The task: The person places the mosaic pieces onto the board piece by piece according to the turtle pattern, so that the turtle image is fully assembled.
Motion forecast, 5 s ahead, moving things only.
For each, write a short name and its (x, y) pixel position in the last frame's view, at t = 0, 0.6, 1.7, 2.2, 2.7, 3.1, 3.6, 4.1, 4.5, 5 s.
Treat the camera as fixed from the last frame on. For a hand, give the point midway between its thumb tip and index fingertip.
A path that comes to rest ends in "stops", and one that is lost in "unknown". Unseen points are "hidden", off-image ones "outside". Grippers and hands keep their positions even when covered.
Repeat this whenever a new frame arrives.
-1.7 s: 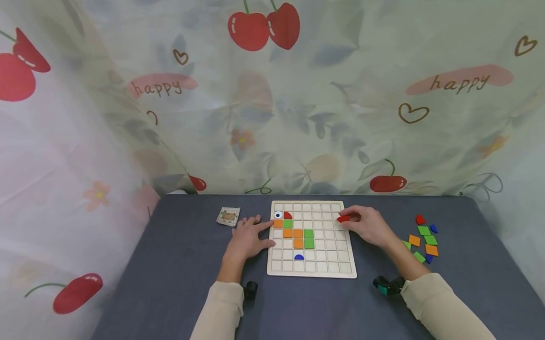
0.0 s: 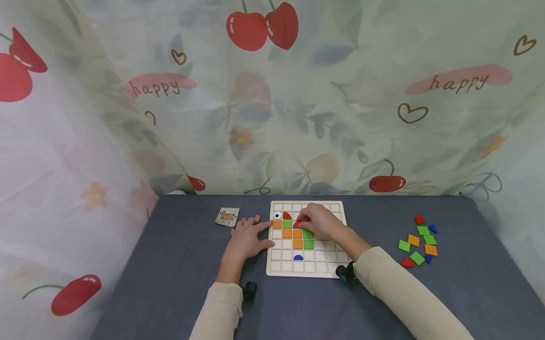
red quarter-circle tile: (420, 219) (420, 219) (420, 219) (420, 219) (420, 219) (420, 219) (419, 218) (396, 216) (374, 215) (335, 226)
right hand: (297, 223) (304, 215) (355, 213) (389, 211) (407, 212) (411, 217) (408, 219) (387, 216) (366, 213) (333, 225)

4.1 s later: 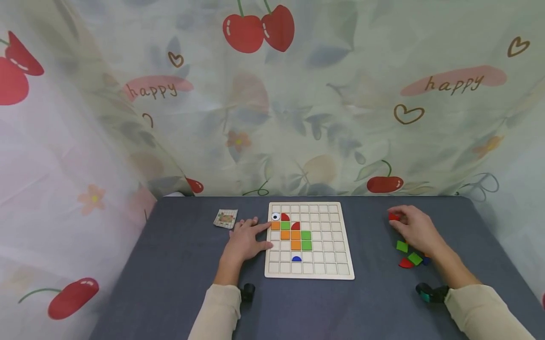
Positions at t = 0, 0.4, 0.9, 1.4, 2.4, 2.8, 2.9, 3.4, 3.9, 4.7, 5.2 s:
red quarter-circle tile: (393, 216) (371, 215) (333, 227) (304, 236) (286, 243) stops
right hand: (384, 216) (364, 214) (331, 226) (302, 237) (285, 243) (285, 242) (285, 241) (303, 228) (334, 225) (384, 229) (394, 242)

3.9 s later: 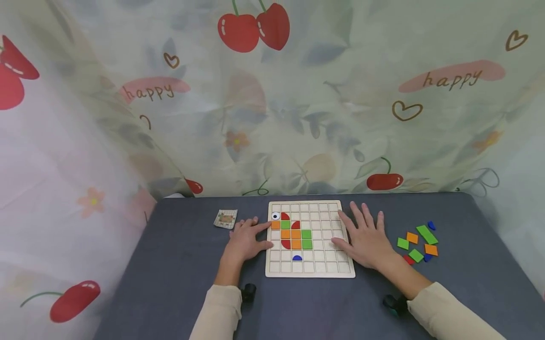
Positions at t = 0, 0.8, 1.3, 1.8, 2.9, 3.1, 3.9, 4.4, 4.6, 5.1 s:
green square tile: (403, 244) (403, 244) (403, 241) (392, 234) (317, 222) (309, 223) stops
right hand: (334, 223) (384, 227) (395, 240) (385, 235) (314, 221) (306, 222) (303, 222) (313, 218) (323, 217) (350, 218)

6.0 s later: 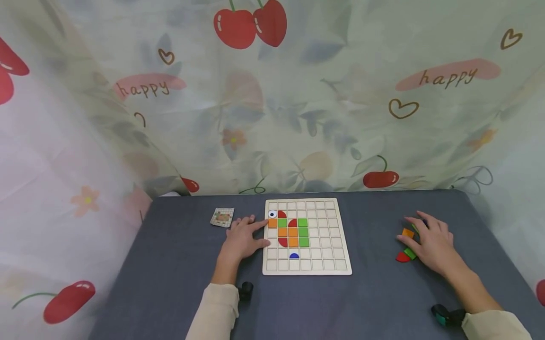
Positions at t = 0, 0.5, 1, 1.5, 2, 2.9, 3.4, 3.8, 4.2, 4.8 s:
orange square tile: (408, 233) (407, 233) (387, 230) (349, 227) (321, 223) (312, 222) stops
right hand: (396, 226) (399, 231) (380, 230) (344, 226) (316, 223) (309, 221) (314, 219) (329, 219) (348, 222) (384, 223)

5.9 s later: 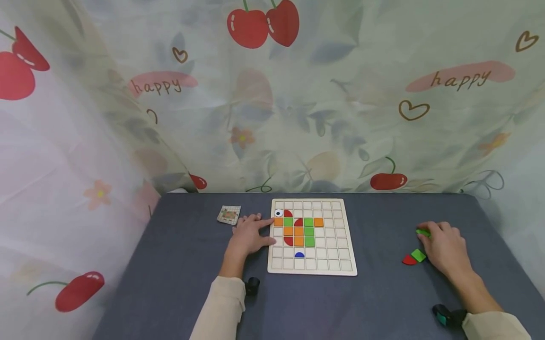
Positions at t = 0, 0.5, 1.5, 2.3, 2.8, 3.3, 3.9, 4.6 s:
green square tile: (423, 232) (399, 227) (328, 231) (320, 230) stops
right hand: (413, 231) (391, 225) (324, 228) (315, 226) (311, 227) (319, 231) (343, 225) (392, 226)

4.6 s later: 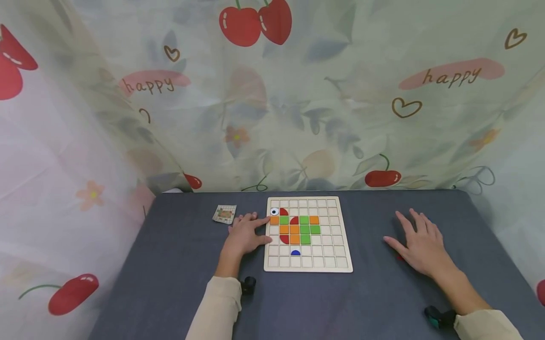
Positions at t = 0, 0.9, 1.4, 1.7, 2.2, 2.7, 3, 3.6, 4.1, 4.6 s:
green square tile: hidden (426, 235) (408, 229) (383, 225) (339, 229) (320, 238) (318, 239) stops
right hand: (387, 223) (418, 231) (401, 226) (377, 224) (336, 228) (316, 236) (315, 238) (315, 237) (323, 233) (352, 235)

